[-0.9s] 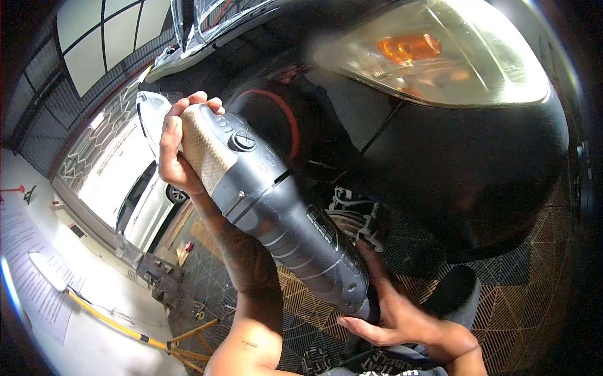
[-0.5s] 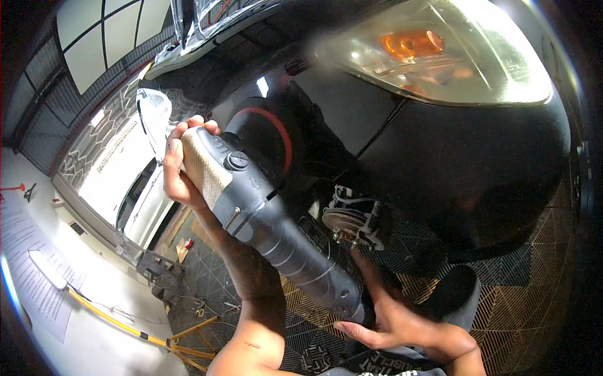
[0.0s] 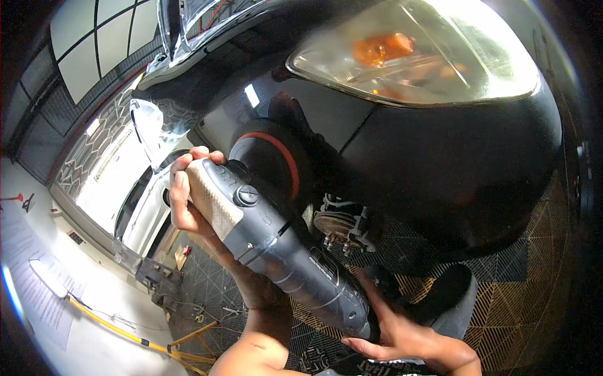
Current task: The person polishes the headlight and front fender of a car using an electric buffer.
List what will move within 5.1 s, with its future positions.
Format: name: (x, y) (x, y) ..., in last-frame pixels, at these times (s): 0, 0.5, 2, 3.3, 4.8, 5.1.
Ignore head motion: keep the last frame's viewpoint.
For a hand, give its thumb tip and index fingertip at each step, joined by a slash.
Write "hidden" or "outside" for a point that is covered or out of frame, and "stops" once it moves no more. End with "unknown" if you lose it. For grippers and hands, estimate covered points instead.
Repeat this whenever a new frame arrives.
gray electric buffer: (273, 246) (283, 248) (272, 231) (221, 155) (216, 138) (193, 169)
left hand: (175, 180)/(181, 162) (178, 196)/(187, 173) (160, 163)/(175, 135) (147, 34)/(178, 10) (165, 25)/(179, 9) (137, 76)/(154, 59)
right hand: (346, 353)/(362, 274) (357, 353)/(367, 278) (355, 338)/(362, 270) (303, 332)/(346, 214) (268, 326)/(319, 189) (252, 304)/(274, 196)

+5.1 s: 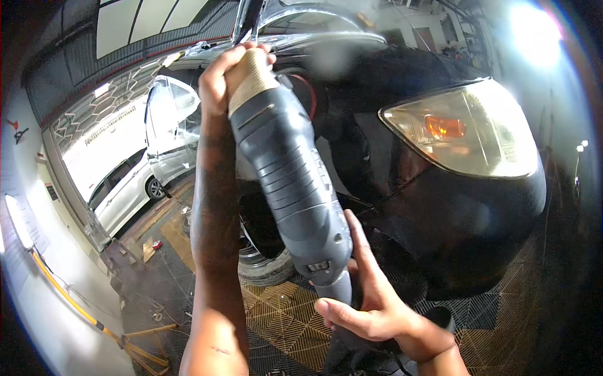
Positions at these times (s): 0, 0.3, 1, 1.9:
gray electric buffer: (285, 169) (272, 187) (345, 214) (277, 205)
left hand: (233, 53)/(253, 46) (202, 99)/(221, 87) (273, 94)/(300, 82) (200, 126)/(219, 109)
right hand: (322, 305)/(351, 213) (319, 306)/(341, 227) (371, 334)/(390, 265) (328, 310)/(343, 240)

